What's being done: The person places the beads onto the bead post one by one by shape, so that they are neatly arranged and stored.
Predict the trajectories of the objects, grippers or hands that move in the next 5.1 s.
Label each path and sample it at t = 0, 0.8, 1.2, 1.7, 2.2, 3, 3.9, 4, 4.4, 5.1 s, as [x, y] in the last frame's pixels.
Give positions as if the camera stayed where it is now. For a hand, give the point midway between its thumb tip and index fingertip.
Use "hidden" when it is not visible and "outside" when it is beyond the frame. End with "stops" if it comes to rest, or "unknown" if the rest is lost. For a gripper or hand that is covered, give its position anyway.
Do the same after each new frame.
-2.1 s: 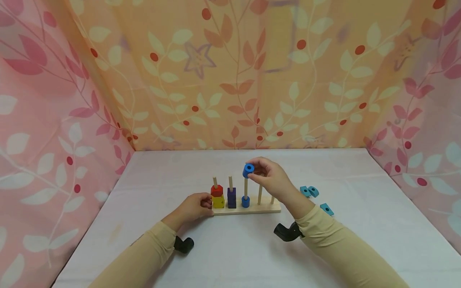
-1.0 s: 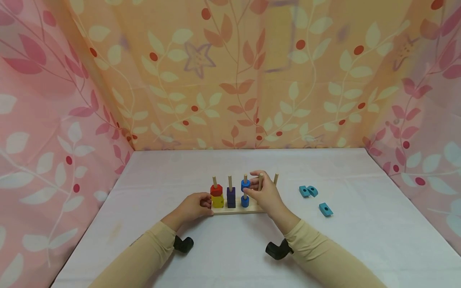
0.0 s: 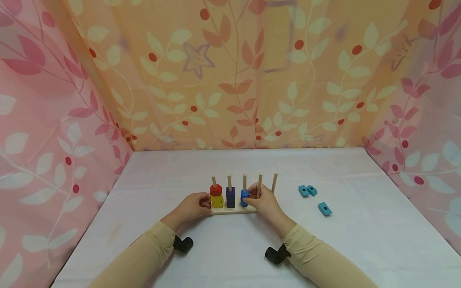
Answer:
teal semicircular bead: [325, 209] [325, 209] [325, 209] [325, 209] [325, 209] [324, 210] [302, 172] [299, 165] [276, 161] [261, 170]
right hand: [245, 197] [256, 196] [276, 198] [318, 199] [329, 207] [324, 212] [303, 172] [300, 166] [277, 161] [263, 172]

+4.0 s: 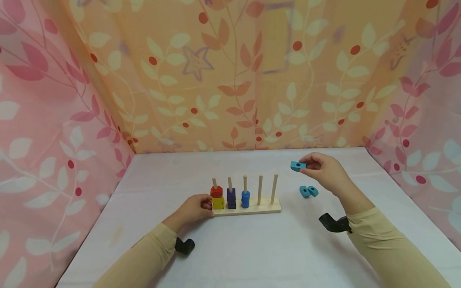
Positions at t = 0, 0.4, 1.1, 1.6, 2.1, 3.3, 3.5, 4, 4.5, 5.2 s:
teal semicircular bead: [298, 166] [275, 161] [261, 171] [261, 175] [260, 183] [258, 201] stops
right hand: [300, 167] [277, 162] [262, 172] [262, 176] [262, 184] [261, 202] [261, 203] [264, 201] [294, 184] [310, 188]

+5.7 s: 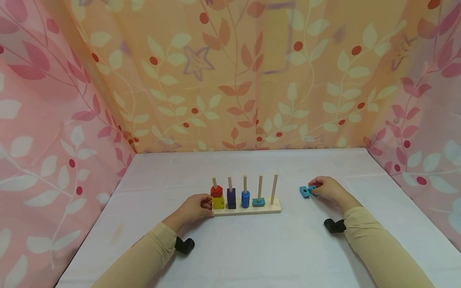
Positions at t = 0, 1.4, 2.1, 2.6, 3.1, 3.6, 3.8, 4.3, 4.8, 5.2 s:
teal semicircular bead: [313, 190] [264, 169] [260, 174] [260, 182] [259, 196] stops
right hand: [311, 190] [266, 169] [262, 176] [262, 183] [261, 197] [261, 200] [262, 200] [293, 183] [305, 187] [305, 194]

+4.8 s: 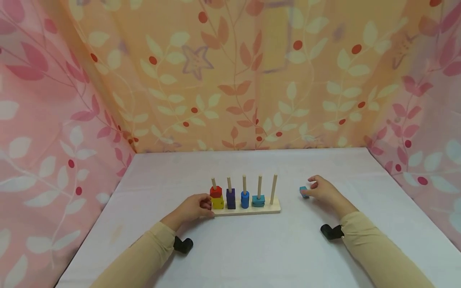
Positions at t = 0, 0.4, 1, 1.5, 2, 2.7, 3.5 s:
teal semicircular bead: [304, 191] [305, 190] [301, 173] [276, 164] [263, 169] [262, 175] [260, 192]
right hand: [305, 187] [305, 194] [298, 175] [276, 164] [263, 171] [263, 177] [261, 194]

